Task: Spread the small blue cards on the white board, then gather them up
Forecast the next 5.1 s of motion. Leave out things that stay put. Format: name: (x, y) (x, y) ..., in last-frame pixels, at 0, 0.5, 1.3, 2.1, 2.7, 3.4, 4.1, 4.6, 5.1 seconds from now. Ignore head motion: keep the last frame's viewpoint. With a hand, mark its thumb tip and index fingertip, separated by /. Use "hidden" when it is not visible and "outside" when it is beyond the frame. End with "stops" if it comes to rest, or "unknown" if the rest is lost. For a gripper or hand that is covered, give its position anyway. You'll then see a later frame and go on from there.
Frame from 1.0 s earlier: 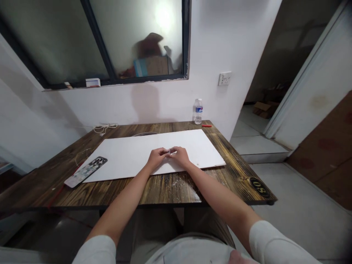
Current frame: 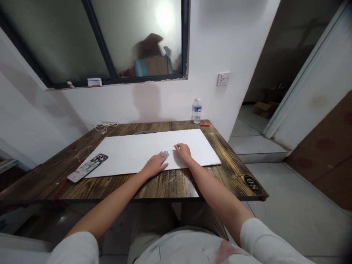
small blue patterned cards: (166, 154) (167, 154) (169, 153) (170, 155) (169, 150) (165, 151) (168, 153) (173, 153) (173, 152)
left hand: (168, 164)/(169, 155) (175, 158)/(172, 151) (174, 159)/(169, 150) (168, 158)/(165, 149) (171, 162)/(173, 162) (181, 159)/(181, 151) (177, 156)/(169, 146) (171, 165)/(173, 160) (172, 150)/(163, 143)
right hand: (176, 146)/(174, 147) (176, 146)/(173, 147) (181, 143)/(176, 143) (181, 143)/(178, 146) (189, 140)/(186, 141) (187, 140)/(183, 142) (184, 141)/(181, 144) (184, 141)/(181, 144) (179, 145)/(176, 150)

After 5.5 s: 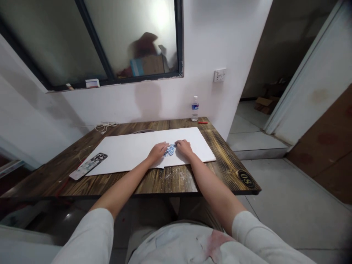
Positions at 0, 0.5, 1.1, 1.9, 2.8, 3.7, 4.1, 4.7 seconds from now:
small blue patterned cards: (171, 150) (169, 150) (169, 146) (164, 151) (167, 153) (164, 149) (157, 151) (160, 146)
left hand: (167, 146)/(171, 146) (163, 170)/(163, 160) (167, 148)/(165, 143) (165, 155)/(168, 153) (164, 163)/(168, 161) (175, 155)/(178, 154) (160, 163)/(159, 155) (173, 150)/(173, 146)
right hand: (178, 144)/(174, 144) (178, 145)/(173, 147) (182, 142)/(177, 142) (181, 142)/(183, 144) (184, 139)/(184, 143) stops

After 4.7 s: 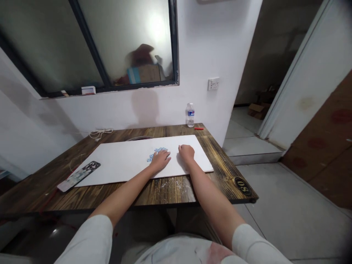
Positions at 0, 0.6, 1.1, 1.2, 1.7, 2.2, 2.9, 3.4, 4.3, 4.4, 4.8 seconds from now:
small blue patterned cards: (157, 154) (158, 153) (152, 153) (154, 152) (156, 156) (165, 158) (160, 156) (157, 158) (157, 160) (156, 159) (161, 158)
left hand: (170, 158)/(170, 154) (153, 160)/(152, 155) (170, 152)/(170, 149) (171, 157)/(172, 153) (153, 169)/(151, 159) (168, 149)/(166, 146) (159, 162)/(157, 155) (174, 158)/(176, 155) (172, 162)/(171, 153) (172, 164)/(173, 156) (160, 164)/(163, 159)
right hand: (180, 146)/(181, 150) (183, 146)/(181, 151) (183, 145)/(180, 150) (183, 145)/(180, 150) (184, 145)/(181, 150) (184, 145)/(181, 151) (189, 142)/(184, 146) (183, 159)/(180, 154) (175, 154)/(171, 152) (179, 152)/(176, 148) (184, 148)/(180, 147)

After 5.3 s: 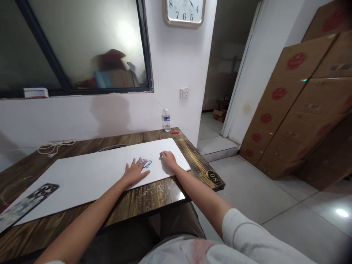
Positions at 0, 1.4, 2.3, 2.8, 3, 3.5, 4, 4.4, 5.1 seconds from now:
small blue patterned cards: (144, 163) (141, 170) (146, 165) (144, 163) (141, 161) (145, 161) (142, 163) stops
left hand: (149, 171)/(146, 161) (138, 172)/(142, 168) (153, 167)/(152, 156) (142, 158)/(140, 152) (142, 172)/(142, 165) (150, 165)/(151, 158) (145, 181)/(148, 169) (153, 168)/(154, 161) (139, 181)/(142, 169)

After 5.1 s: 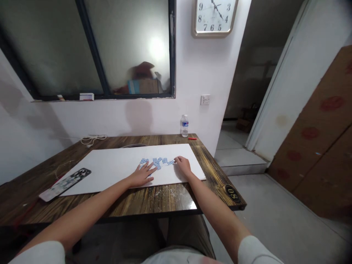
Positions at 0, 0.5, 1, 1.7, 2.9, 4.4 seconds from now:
left hand: (154, 179)/(157, 168) (168, 166)/(167, 158) (152, 169)/(152, 163) (161, 171)/(159, 160) (161, 170)/(158, 163) (164, 176)/(165, 167)
right hand: (177, 159)/(173, 160) (177, 160)/(173, 162) (176, 161)/(172, 162) (167, 169)/(165, 164) (167, 172)/(164, 170) (167, 173)/(163, 166)

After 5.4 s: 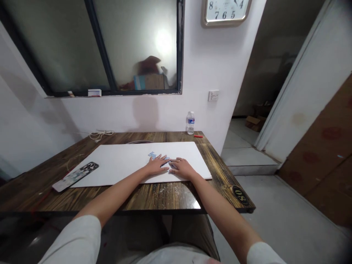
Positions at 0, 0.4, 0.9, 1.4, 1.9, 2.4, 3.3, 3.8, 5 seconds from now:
left hand: (169, 168)/(171, 159) (169, 169)/(171, 161) (174, 168)/(173, 157) (160, 161)/(161, 157) (159, 176)/(160, 165) (159, 175)/(161, 167) (159, 177)/(164, 172) (156, 173)/(157, 167) (158, 173)/(161, 168)
right hand: (170, 171)/(169, 164) (169, 171)/(168, 160) (176, 162)/(177, 165) (177, 162)/(176, 157) (180, 162)/(182, 165) (170, 170)/(167, 169) (167, 175)/(164, 169) (168, 172)/(169, 170) (162, 178)/(161, 167)

